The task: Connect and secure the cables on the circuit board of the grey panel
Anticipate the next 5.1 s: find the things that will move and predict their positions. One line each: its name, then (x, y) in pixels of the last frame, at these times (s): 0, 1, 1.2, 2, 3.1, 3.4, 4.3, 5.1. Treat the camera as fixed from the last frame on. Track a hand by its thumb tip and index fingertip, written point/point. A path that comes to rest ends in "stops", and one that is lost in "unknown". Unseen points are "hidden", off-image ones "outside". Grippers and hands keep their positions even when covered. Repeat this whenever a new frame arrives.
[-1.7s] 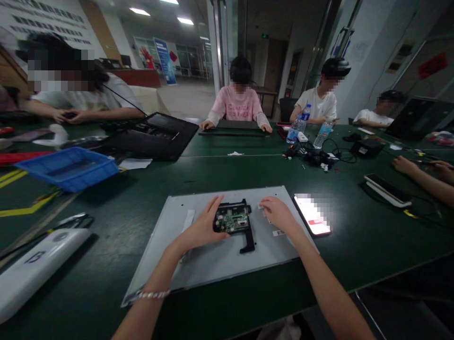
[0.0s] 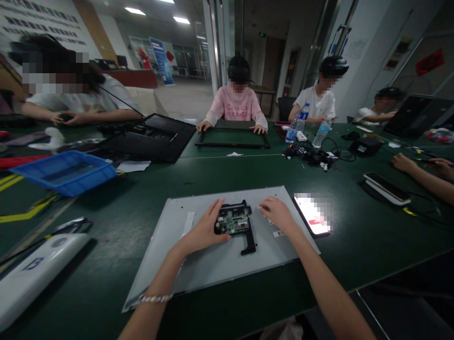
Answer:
small white tape piece: (259, 209) (260, 210) (263, 207) (226, 206) hidden hidden (225, 205) (225, 205)
small white tape piece: hidden hidden hidden hidden hidden (271, 212) (263, 224) (255, 222)
right hand: (262, 209)/(259, 207) (262, 211)/(259, 210) (265, 208)/(261, 207) (229, 210)/(226, 212) (260, 207)/(254, 200) (280, 214)/(275, 204) (268, 221)/(264, 222) (258, 220)/(255, 219)

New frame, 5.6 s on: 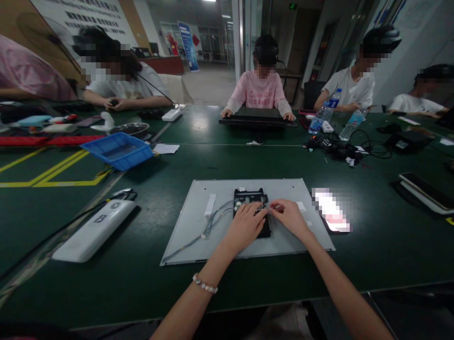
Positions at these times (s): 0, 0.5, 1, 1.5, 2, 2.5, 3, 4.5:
long white tape strip: (210, 204) (210, 204) (212, 199) (208, 207) (215, 217) (211, 213) hidden (206, 211)
left hand: (263, 220)/(269, 212) (261, 217)/(267, 206) (214, 202)/(219, 194) (205, 196)/(207, 196) (208, 209)/(209, 206) (214, 228)/(217, 216) (217, 228)/(216, 213) (209, 220)/(215, 220)
right hand: (272, 210)/(270, 208) (276, 211)/(272, 211) (279, 211)/(274, 210) (281, 210)/(275, 210) (254, 225)/(242, 217) (222, 242)/(219, 232) (220, 268)/(218, 241) (273, 213)/(269, 208)

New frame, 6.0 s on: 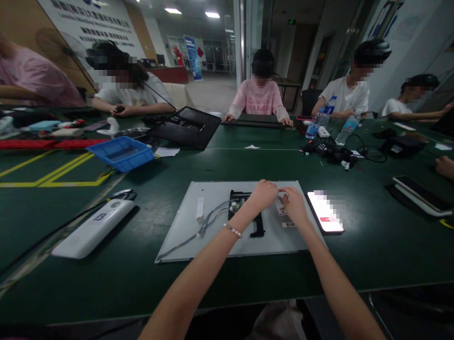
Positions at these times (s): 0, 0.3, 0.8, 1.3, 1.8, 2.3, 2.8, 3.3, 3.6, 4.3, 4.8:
small white tape piece: (280, 194) (274, 195) (274, 198) (274, 197) (239, 190) (237, 190) hidden hidden hidden hidden hidden
small white tape piece: hidden hidden hidden hidden hidden hidden hidden (279, 205) (281, 203) (273, 198) (257, 191)
left hand: (274, 194)/(274, 195) (263, 194)/(269, 190) (236, 217)/(237, 186) (236, 219)/(237, 188) (237, 222)/(236, 188) unknown
right hand: (286, 196)/(278, 191) (282, 196)/(276, 192) (275, 201)/(273, 198) (277, 199)/(272, 199) (244, 191)/(241, 190) (241, 195)/(239, 197) (282, 199)/(272, 197) (280, 206)/(277, 201) (285, 199)/(282, 199) (274, 200)/(272, 199) (259, 191)/(257, 191)

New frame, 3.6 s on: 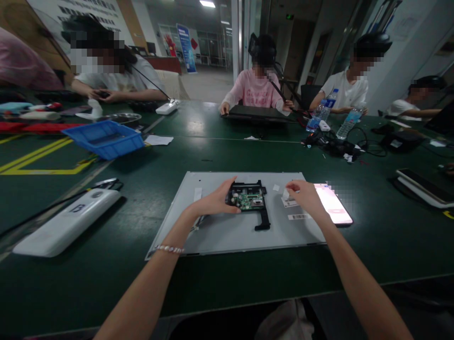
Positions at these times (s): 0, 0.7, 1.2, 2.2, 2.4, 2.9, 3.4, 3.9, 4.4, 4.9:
small white tape piece: (286, 194) (277, 189) (261, 181) (238, 181) (238, 181) (237, 180) hidden hidden hidden hidden
right hand: (291, 190)/(287, 189) (279, 190)/(276, 189) (263, 180)/(261, 180) (242, 184)/(240, 188) (242, 185)/(240, 188) (243, 183)/(238, 183) (280, 186)/(274, 184) (288, 194)/(281, 186) (293, 193)/(286, 187) (291, 188)/(287, 188)

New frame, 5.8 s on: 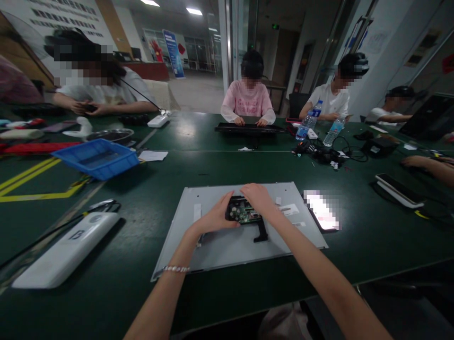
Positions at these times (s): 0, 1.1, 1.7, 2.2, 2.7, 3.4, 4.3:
right hand: (245, 193)/(243, 195) (273, 200)/(267, 198) (284, 201)/(278, 196) (283, 199)/(277, 196) (283, 206)/(272, 201) (273, 196)/(266, 194) (240, 195)/(236, 197)

